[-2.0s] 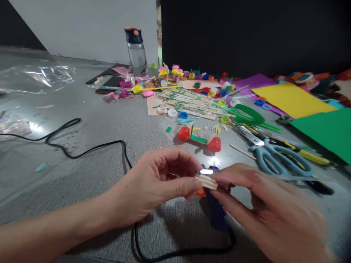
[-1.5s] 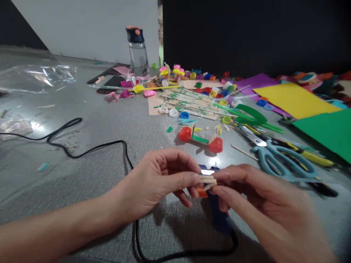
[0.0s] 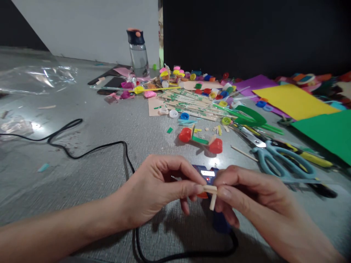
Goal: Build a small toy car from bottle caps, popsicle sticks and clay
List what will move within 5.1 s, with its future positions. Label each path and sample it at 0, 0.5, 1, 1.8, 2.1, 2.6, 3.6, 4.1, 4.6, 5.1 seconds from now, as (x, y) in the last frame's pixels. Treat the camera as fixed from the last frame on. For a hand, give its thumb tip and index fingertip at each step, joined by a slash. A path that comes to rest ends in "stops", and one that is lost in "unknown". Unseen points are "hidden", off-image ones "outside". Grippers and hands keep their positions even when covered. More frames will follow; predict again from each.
short wooden stick pieces: (211, 191) (211, 189) (208, 189) (243, 156) (249, 178) (271, 213) hidden outside outside (191, 207)
left hand: (213, 190)/(210, 191) (213, 189)/(210, 188) (216, 189)/(201, 198) (171, 174)/(162, 172) (279, 219)/(247, 204) unknown
right hand: (212, 185)/(215, 206) (211, 183)/(214, 205) (209, 187)/(212, 209) (247, 155)/(247, 173) (260, 172)/(259, 197) (306, 196)/(301, 223) unknown

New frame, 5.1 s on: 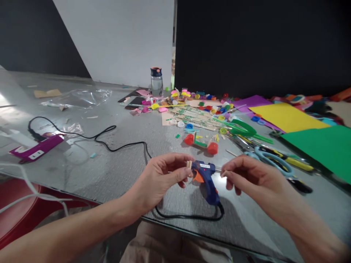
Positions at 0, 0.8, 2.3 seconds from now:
short wooden stick pieces: (189, 166) (207, 182) (190, 154)
left hand: (196, 171)/(199, 164) (207, 176)/(209, 176) (187, 155)/(187, 154)
right hand: (224, 171)/(224, 174) (206, 190)/(205, 198) (202, 179)/(211, 183)

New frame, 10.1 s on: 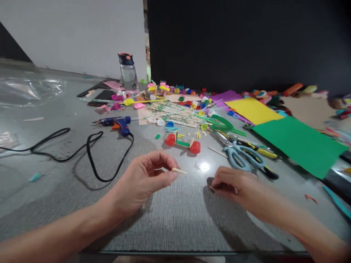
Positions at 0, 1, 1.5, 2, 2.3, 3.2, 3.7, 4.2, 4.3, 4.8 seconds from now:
short wooden stick pieces: (179, 171) (196, 177) (196, 178) (196, 179) (196, 180) (197, 178) (185, 179) (187, 180) (186, 180) (183, 179)
left hand: (179, 174)/(173, 173) (201, 178)/(195, 179) (200, 179)/(195, 180) (200, 181)/(197, 183) (199, 182)/(197, 182) (200, 180)/(196, 179) (183, 179)/(183, 180) (187, 181)/(189, 181) (187, 180)/(189, 181) (183, 181)/(183, 180)
right hand: (217, 186)/(216, 190) (203, 174)/(201, 178) (201, 176)/(202, 181) (202, 179)/(201, 181) (203, 180)/(200, 183) (200, 181)/(194, 176) (202, 173)/(197, 174) (197, 182)/(194, 183) (195, 184)/(193, 185) (191, 185)/(192, 186)

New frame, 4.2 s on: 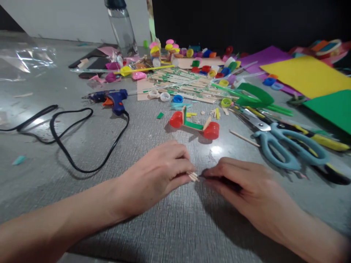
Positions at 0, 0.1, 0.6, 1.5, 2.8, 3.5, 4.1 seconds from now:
left hand: (193, 177)/(196, 176) (193, 177)/(197, 177) (189, 176)/(188, 175) (184, 173)/(187, 175) (186, 184)/(186, 196) (196, 182)/(193, 184) (196, 184)/(197, 183)
right hand: (208, 179)/(204, 181) (204, 182)/(202, 183) (199, 183)/(200, 183) (200, 182)/(200, 186) (204, 184)/(201, 189) (214, 180)/(208, 182) (210, 181)/(207, 186)

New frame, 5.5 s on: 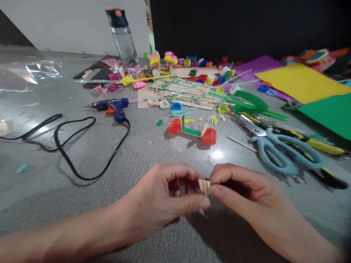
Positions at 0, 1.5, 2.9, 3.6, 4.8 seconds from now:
short wooden stick pieces: (205, 187) (206, 196) (203, 184) (203, 184) (207, 178)
left hand: (213, 200)/(207, 196) (206, 201)/(196, 215) (189, 180)/(187, 180) (186, 166)/(182, 172) (155, 124)/(156, 128)
right hand: (207, 186)/(211, 199) (211, 190)/(217, 212) (213, 183)/(209, 185) (210, 186)/(205, 183) (219, 174)/(214, 176)

